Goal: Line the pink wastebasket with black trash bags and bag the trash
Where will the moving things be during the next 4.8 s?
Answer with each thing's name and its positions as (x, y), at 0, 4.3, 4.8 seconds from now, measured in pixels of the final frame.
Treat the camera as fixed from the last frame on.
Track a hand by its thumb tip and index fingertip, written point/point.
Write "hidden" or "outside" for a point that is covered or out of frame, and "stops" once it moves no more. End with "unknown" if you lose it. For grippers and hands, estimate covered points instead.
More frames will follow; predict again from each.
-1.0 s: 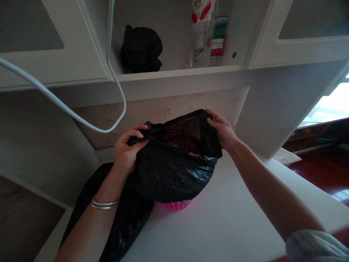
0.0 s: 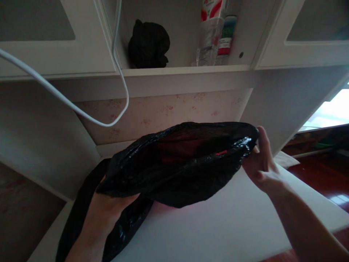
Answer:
black trash bag with trash: (180, 164) (197, 217) (186, 223)
left hand: (141, 184)/(127, 155) (103, 228)/(92, 213) unknown
right hand: (249, 169)/(249, 128) (277, 202)/(268, 183) (302, 207)/(296, 195)

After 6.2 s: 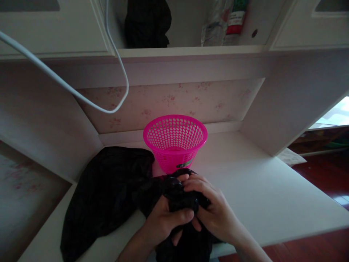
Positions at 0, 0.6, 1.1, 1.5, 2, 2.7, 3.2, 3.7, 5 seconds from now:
black trash bag with trash: (177, 207) (181, 204) (184, 207) (183, 204) (187, 210) (186, 214) (190, 204) (186, 214) (216, 209)
left hand: (192, 209)/(187, 179) outside/(184, 245) (177, 231)/(208, 213) (169, 204)/(189, 192) (184, 205)/(189, 202) (165, 180)/(165, 191) (150, 177)/(150, 179) (186, 190)/(190, 191) (170, 206)/(171, 196)
right hand: (193, 202)/(186, 191) (212, 199)/(208, 201) (201, 186)/(200, 183) (189, 214)/(184, 206) (198, 212)/(193, 215) (209, 211)/(216, 214) (240, 200)/(239, 208) (195, 203)/(189, 193) (223, 192)/(215, 185)

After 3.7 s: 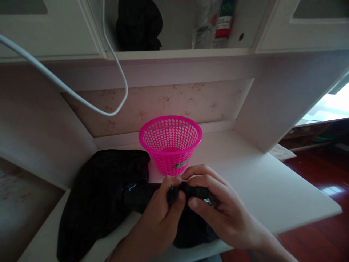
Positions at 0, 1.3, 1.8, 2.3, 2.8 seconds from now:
black trash bag with trash: (183, 213) (212, 206) (271, 191) (232, 161) (228, 162)
left hand: (181, 189)/(186, 190) (167, 207)/(168, 197) (169, 223)/(170, 220) (165, 225)/(166, 220) (133, 209)/(132, 202)
right hand: (190, 201)/(183, 192) (218, 190)/(211, 183) (281, 159)/(279, 153) (230, 141)/(234, 142) (241, 153)/(256, 147)

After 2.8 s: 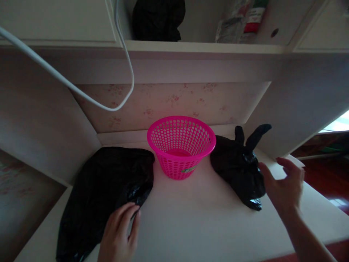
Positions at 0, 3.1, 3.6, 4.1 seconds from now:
empty black trash bag: (105, 195) hidden (181, 129) (181, 145)
left hand: (139, 215)/(138, 207) (58, 84)/(103, 77) (129, 111)/(138, 113) (152, 143)/(143, 123)

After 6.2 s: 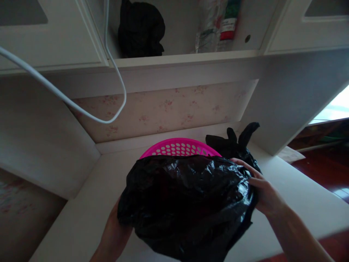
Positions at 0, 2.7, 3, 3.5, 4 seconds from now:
empty black trash bag: (185, 204) (183, 196) (175, 188) (176, 194) (165, 187)
left hand: (133, 195)/(136, 187) (139, 223)/(156, 231) outside/(193, 229) (135, 220)/(155, 227) (192, 252)/(181, 207)

